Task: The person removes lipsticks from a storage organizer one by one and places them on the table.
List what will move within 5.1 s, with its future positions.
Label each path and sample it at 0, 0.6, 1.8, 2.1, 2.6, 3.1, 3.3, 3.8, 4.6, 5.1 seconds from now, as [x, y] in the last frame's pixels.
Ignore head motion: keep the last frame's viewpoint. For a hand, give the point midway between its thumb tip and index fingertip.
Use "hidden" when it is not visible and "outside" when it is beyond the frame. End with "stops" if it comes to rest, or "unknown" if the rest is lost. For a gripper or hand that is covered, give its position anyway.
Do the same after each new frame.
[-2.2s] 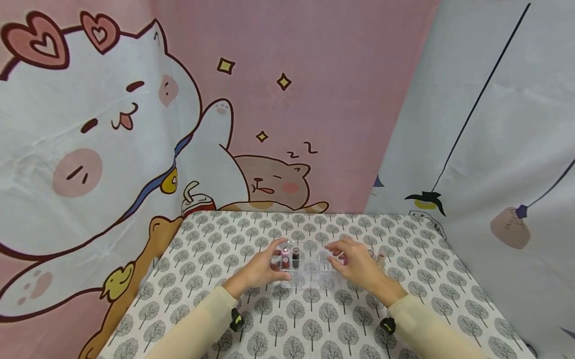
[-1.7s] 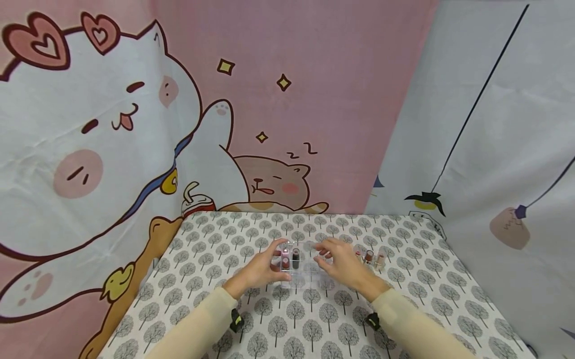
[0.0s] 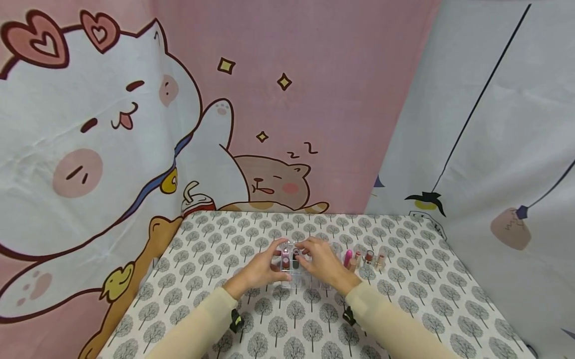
black lipstick: [296, 259] [296, 259] [296, 261] [296, 260] [296, 257] [296, 254] [297, 253] [304, 253] [330, 254] [349, 249]
right hand: [302, 253] [303, 253] [302, 254] [303, 254] [304, 250] [305, 246] [305, 247] [312, 248] [339, 248] [360, 242]

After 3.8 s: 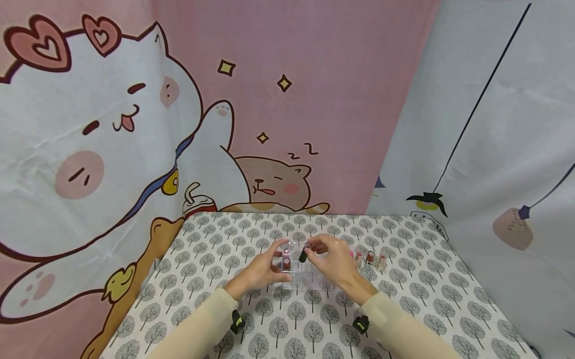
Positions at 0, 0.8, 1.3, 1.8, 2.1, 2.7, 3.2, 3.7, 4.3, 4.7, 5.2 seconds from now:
black lipstick: [305, 254] [330, 255] [350, 250] [363, 251] [366, 257] [364, 269] stops
right hand: [313, 249] [340, 248] [361, 242] [374, 242] [376, 248] [373, 262] [372, 264] [370, 264] [371, 261] [370, 256] [346, 250]

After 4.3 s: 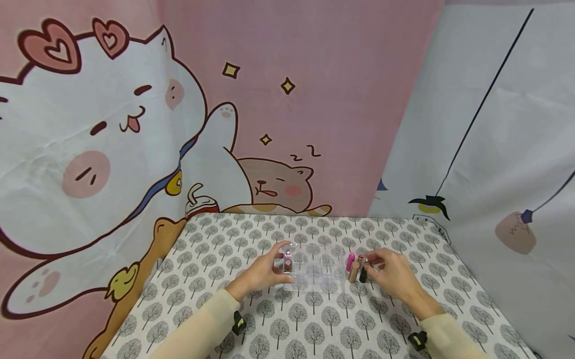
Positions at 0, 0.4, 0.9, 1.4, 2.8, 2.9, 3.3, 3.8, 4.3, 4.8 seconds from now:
right hand: [372, 263] [372, 258] [348, 252] [325, 254] [293, 267] [292, 267] [292, 266] [293, 265] [294, 262] [300, 255]

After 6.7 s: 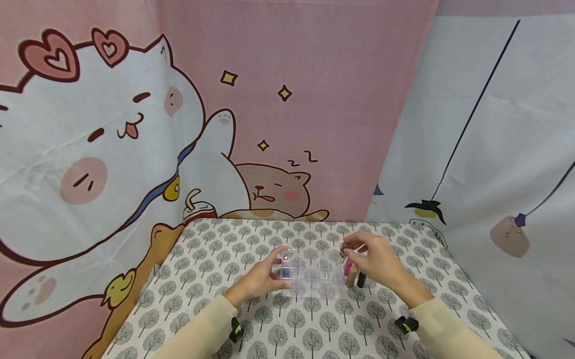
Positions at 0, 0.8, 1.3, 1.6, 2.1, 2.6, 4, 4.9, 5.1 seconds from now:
red lipstick in a clear and silver case: [344, 250] [364, 251] [376, 253] [377, 257] [374, 269] [370, 274] stops
right hand: [350, 248] [372, 247] [383, 249] [385, 255] [383, 266] [380, 273] [380, 263] [358, 256] [350, 257]

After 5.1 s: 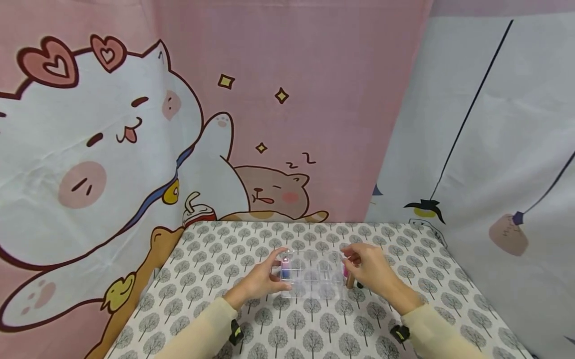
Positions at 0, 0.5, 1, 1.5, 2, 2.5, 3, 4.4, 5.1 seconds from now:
right hand: [349, 257] [332, 260] [319, 259] [308, 260] [298, 260] [293, 263] [292, 264] [292, 261] [295, 256]

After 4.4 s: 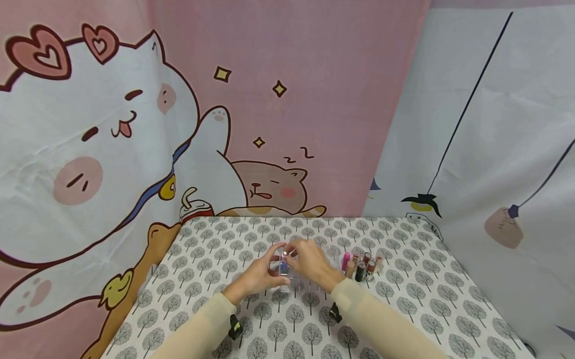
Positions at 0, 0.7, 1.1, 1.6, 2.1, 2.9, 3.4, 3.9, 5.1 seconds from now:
pink and blue lipstick: [284, 263] [288, 255] [291, 252] [298, 250] [309, 247] [334, 243] [353, 240] [373, 243] [384, 269]
right hand: [291, 257] [294, 252] [298, 248] [305, 246] [316, 243] [343, 236] [363, 234] [383, 236] [392, 266]

